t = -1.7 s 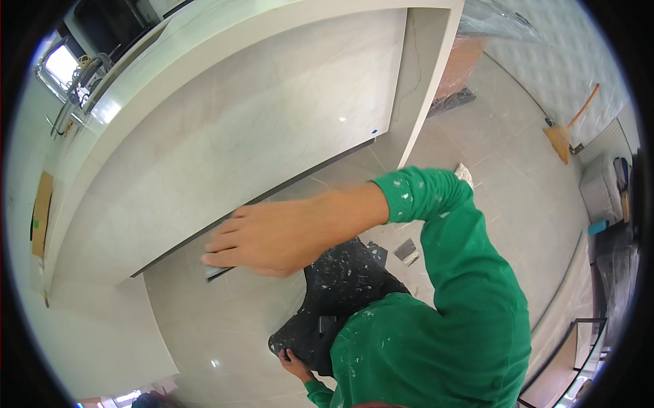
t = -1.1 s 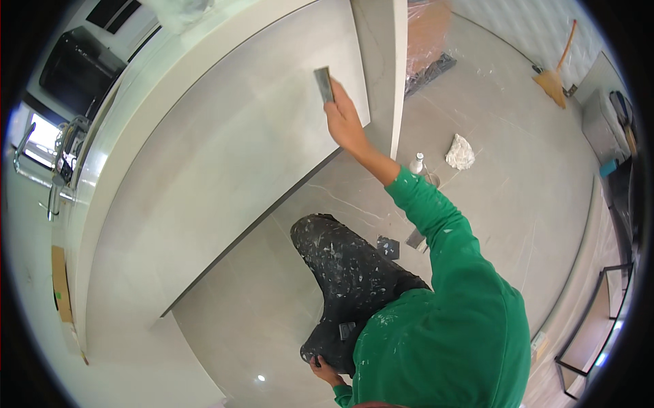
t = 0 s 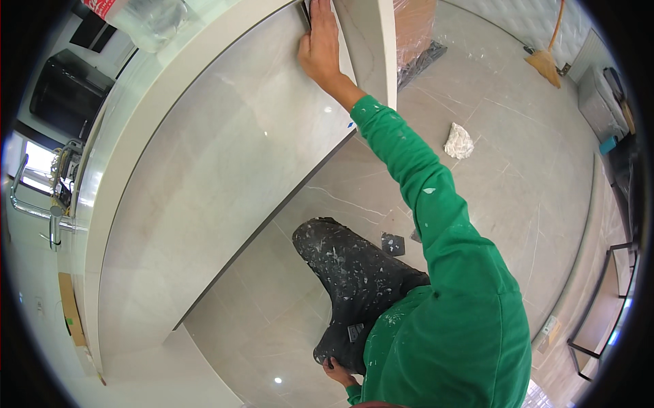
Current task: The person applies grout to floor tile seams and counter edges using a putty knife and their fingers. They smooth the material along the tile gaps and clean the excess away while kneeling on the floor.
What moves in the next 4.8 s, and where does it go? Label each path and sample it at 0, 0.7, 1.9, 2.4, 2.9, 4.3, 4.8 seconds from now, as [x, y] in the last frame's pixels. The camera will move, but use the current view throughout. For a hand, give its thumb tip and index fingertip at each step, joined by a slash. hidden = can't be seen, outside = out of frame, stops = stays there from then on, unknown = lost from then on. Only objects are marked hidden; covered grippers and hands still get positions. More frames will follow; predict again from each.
gray rectangular sanding block: [306, 14] [285, 304] [284, 350] [279, 361] [277, 359] [281, 359] [282, 357]
dark putty knife with taped grip: [416, 236] [416, 236] [384, 169] [319, 32] [322, 22] [321, 17] [316, 21]
left hand: [332, 358]/[327, 358] [294, 309]/[294, 298] [280, 355]/[285, 352] [277, 366]/[276, 359] [275, 363]/[277, 357] [279, 362]/[283, 358] [280, 363]/[284, 359]
right hand: [313, 33]/outside [306, 299]/[285, 291] [392, 170]/[389, 165] [319, 33]/[325, 32] [323, 22]/[322, 17] [322, 18]/[318, 13] [312, 22]/[310, 21]

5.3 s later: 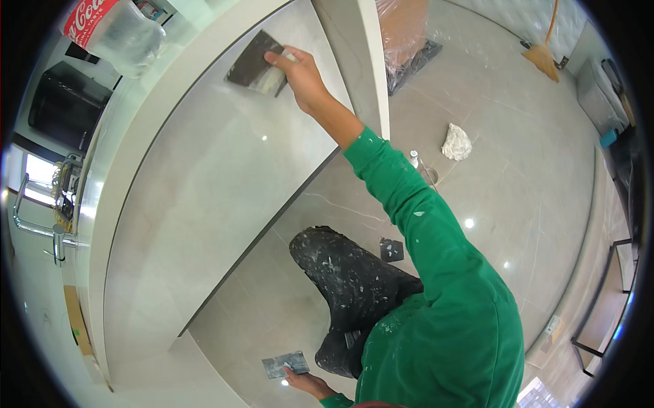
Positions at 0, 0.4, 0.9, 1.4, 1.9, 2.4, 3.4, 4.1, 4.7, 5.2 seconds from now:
gray rectangular sanding block: [285, 365] [301, 371] [298, 380] [298, 378] [307, 392] [313, 393] [332, 366] stops
dark putty knife with taped grip: [259, 63] [378, 198] [398, 234] [389, 243] [389, 243] [389, 243] [404, 226] [371, 188] [180, 178] [168, 182]
left hand: [283, 367]/[288, 364] [298, 380]/[302, 376] [296, 379]/[295, 373] [296, 383]/[296, 377] [306, 396]/[307, 390] [312, 397]/[311, 390] [327, 366]/[338, 370] [330, 368]/[331, 372] stops
right hand: [275, 53]/[275, 52] [376, 195]/[375, 199] [398, 212]/[409, 205] [231, 91]/[242, 45] [181, 164]/[173, 125] [173, 206]/[147, 186] [402, 239]/[418, 222] [374, 192]/[372, 185] [202, 134]/[200, 142] [196, 119]/[194, 126]

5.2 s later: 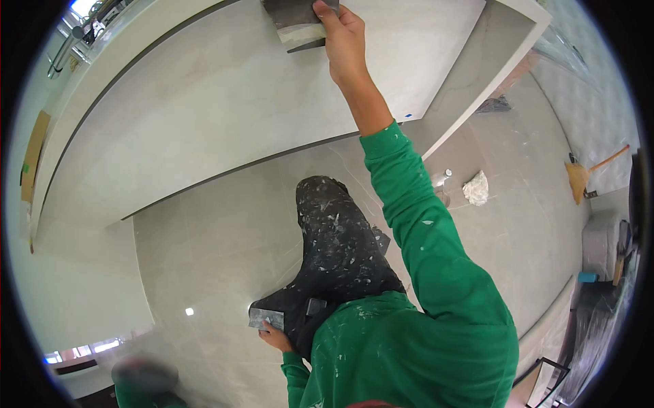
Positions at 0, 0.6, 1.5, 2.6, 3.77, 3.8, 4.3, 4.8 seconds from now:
dark putty knife with taped grip: [299, 18] [299, 18] [299, 17] [241, 34] [238, 33] [239, 33] [236, 33] [232, 32]
right hand: [319, 4]/[308, 10] outside/[310, 1] [321, 1]/[311, 6] [268, 11]/[262, 24] [261, 12]/[255, 23] [261, 11]/[255, 23] [258, 14]/[254, 27] [254, 12]/[249, 24]

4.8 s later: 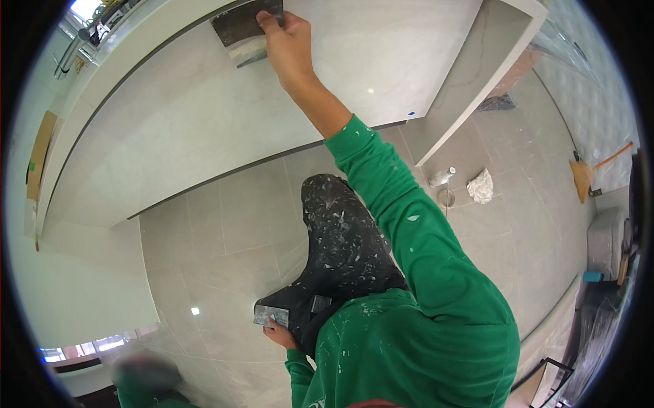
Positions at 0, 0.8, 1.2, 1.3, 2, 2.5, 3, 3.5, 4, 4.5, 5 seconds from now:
gray rectangular sanding block: [272, 316] [275, 313] [277, 311] [276, 312] [241, 313] [265, 361] [270, 369] [246, 341] [201, 294] [214, 253] [123, 249]
dark putty knife with taped grip: [248, 32] [340, 110] [416, 240] [413, 242] [406, 243] stops
left hand: [268, 318]/[265, 321] [272, 318]/[270, 319] [273, 316]/[272, 319] [272, 315]/[271, 318] [238, 316]/[250, 319] [261, 366]/[269, 360] [267, 374]/[273, 366] [242, 345]/[249, 340] [197, 298]/[207, 302] [208, 256]/[210, 255] [121, 254]/[126, 252]
right hand: [263, 14]/[258, 25] [358, 99]/[351, 96] [416, 237]/[413, 239] [416, 242]/[413, 243] [390, 14]/outside [204, 61]/[218, 4] [100, 156]/[83, 127] [322, 18]/outside [411, 16]/outside [458, 16]/outside [426, 7]/outside

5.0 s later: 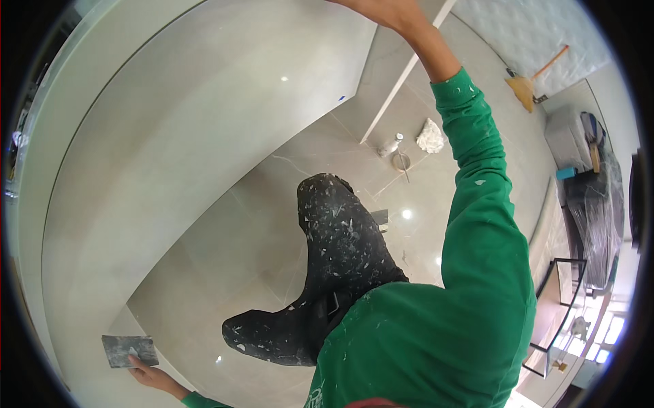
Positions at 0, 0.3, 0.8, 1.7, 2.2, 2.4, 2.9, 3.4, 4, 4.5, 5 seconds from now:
gray rectangular sanding block: [130, 351] [169, 315] [184, 330] [199, 344] [299, 388] [292, 406] [169, 263] [172, 306] [174, 353] [173, 340] [173, 334]
left hand: [131, 357]/[134, 351] [165, 320]/[168, 317] [182, 335]/[186, 331] [200, 349]/[204, 345] [296, 394]/[301, 389] outside/[299, 405] [171, 273]/[168, 277] [175, 304]/[177, 310] [173, 356]/[177, 350] [174, 343]/[181, 345] [174, 338]/[179, 338]
right hand: outside outside outside [312, 2]/outside [85, 198]/[58, 181] [68, 224]/[43, 218] [121, 100]/[94, 78] [60, 239]/[37, 241] [59, 281]/[42, 285] [54, 287]/[40, 292] [59, 257]/[42, 265]

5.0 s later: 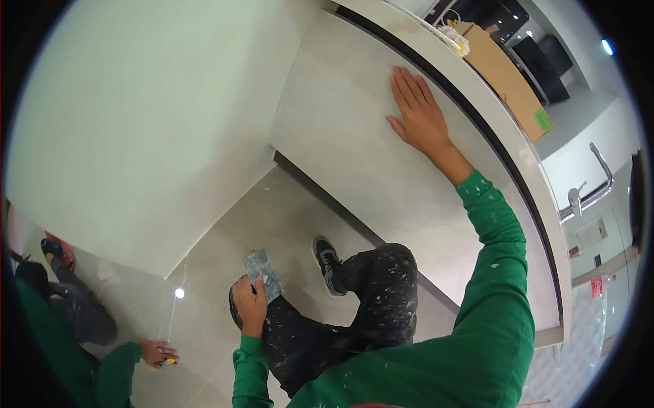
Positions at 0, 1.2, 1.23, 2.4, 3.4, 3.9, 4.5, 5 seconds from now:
gray rectangular sanding block: [263, 275] [254, 277] [254, 277] [368, 199] [408, 182] [423, 202] [170, 268] [180, 309]
dark putty knife with taped grip: hidden hidden hidden [437, 358] [423, 350] [422, 332] [372, 236] [209, 38]
left hand: [260, 280]/[256, 282] [251, 281]/[247, 285] [251, 281]/[247, 285] [362, 189]/[368, 172] [406, 170]/[415, 154] [410, 195]/[403, 184] [176, 263]/[168, 270] [181, 311]/[170, 299]
right hand: [392, 117]/[394, 78] [406, 107]/[414, 74] [407, 107]/[415, 74] [369, 345]/[363, 349] [407, 350]/[414, 360] [406, 336]/[405, 331] [374, 234]/[378, 216] [250, 37]/[255, 41]

